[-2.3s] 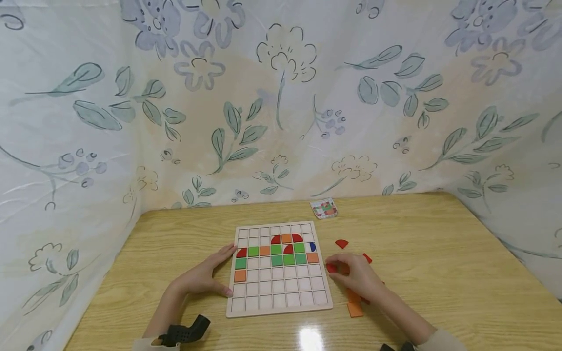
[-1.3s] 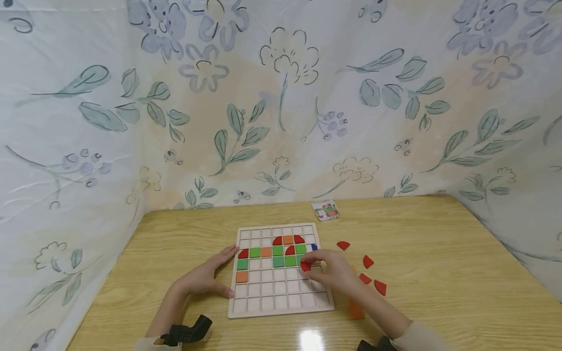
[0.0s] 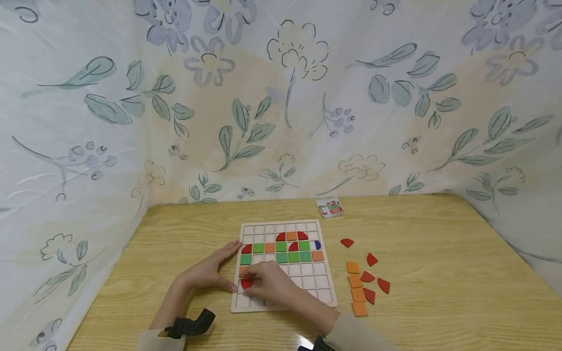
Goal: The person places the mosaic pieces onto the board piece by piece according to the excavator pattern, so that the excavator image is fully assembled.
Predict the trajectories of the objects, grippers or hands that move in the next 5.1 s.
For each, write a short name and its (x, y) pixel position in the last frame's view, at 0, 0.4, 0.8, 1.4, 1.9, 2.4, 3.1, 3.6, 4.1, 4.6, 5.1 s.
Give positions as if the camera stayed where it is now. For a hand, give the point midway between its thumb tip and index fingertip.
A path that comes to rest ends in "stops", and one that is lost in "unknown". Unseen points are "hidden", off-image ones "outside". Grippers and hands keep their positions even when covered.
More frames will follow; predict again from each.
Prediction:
red quarter-circle tile: (347, 243) (347, 243) (347, 243) (347, 243) (347, 243) (347, 243) (345, 242) (342, 243) (342, 243) (341, 244) (327, 245)
right hand: (242, 287) (240, 288) (241, 288) (247, 282) (286, 268) (338, 249) (348, 243) (344, 240) (341, 243) (341, 242) (325, 244)

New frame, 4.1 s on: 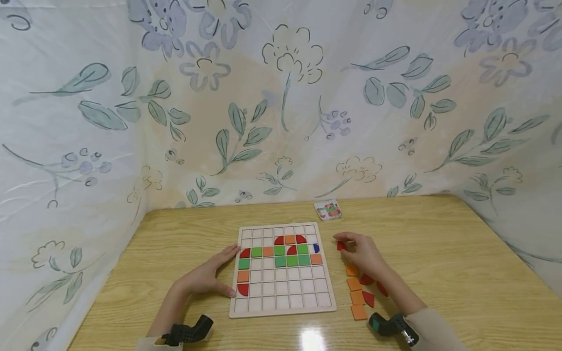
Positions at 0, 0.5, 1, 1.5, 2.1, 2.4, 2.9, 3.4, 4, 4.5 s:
red quarter-circle tile: (340, 246) (339, 246) (325, 248) (284, 267) (252, 286) stops
right hand: (340, 245) (339, 244) (323, 247) (280, 267) (248, 287) stops

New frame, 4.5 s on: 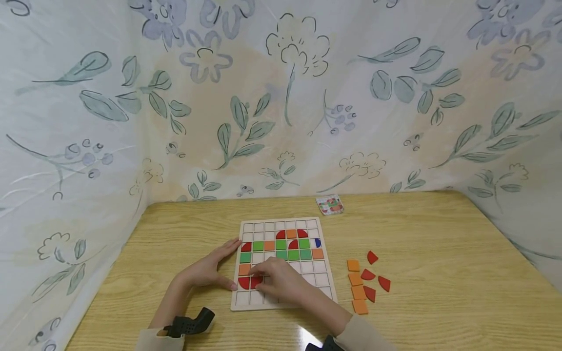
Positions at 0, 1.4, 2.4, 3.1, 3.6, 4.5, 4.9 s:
orange square tile: (353, 265) (353, 265) (353, 265) (353, 264) (353, 265) (307, 265) (295, 266)
right hand: (252, 283) (317, 265) (362, 269) (357, 265) (355, 265) (308, 267) (294, 268)

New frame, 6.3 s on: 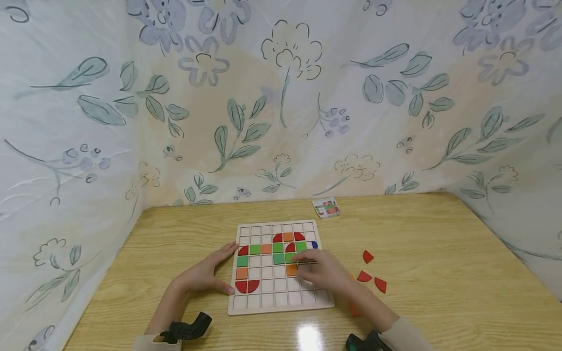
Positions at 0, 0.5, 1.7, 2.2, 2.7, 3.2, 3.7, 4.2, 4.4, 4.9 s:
orange square tile: (350, 278) (350, 278) (348, 280) (329, 270) (302, 268) stops
right hand: (295, 269) (336, 260) (349, 280) (330, 271) (303, 272) (303, 274) (316, 272) (352, 294) stops

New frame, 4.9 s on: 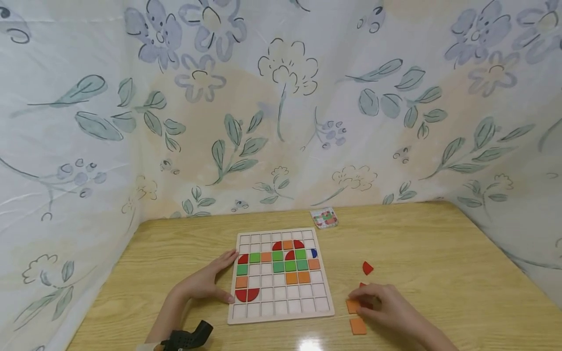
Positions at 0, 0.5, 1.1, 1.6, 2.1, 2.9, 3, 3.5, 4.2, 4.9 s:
orange square tile: (353, 305) (350, 300) (310, 288) (305, 289) stops
orange square tile: (357, 326) (357, 326) (357, 326) (357, 326) (357, 326) (357, 326) (357, 326) (356, 325) (335, 305) (294, 291)
right hand: (354, 307) (349, 301) (311, 290) (305, 293) (311, 295) (356, 320) (358, 323) (359, 329) (338, 308) (296, 297)

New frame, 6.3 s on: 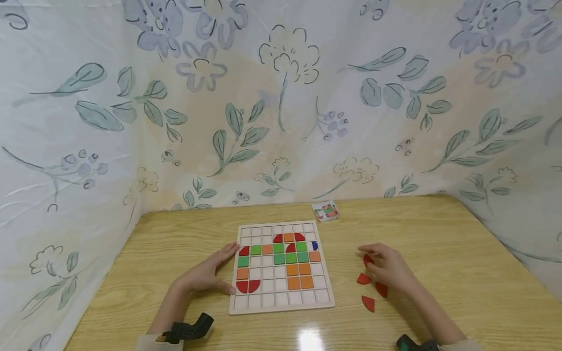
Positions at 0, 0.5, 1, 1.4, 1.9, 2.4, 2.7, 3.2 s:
red quarter-circle tile: (367, 259) (362, 260) (361, 259) (352, 251) (321, 254) (282, 268) stops
right hand: (365, 258) (364, 262) (361, 259) (353, 252) (322, 255) (282, 270) (279, 272) (279, 275)

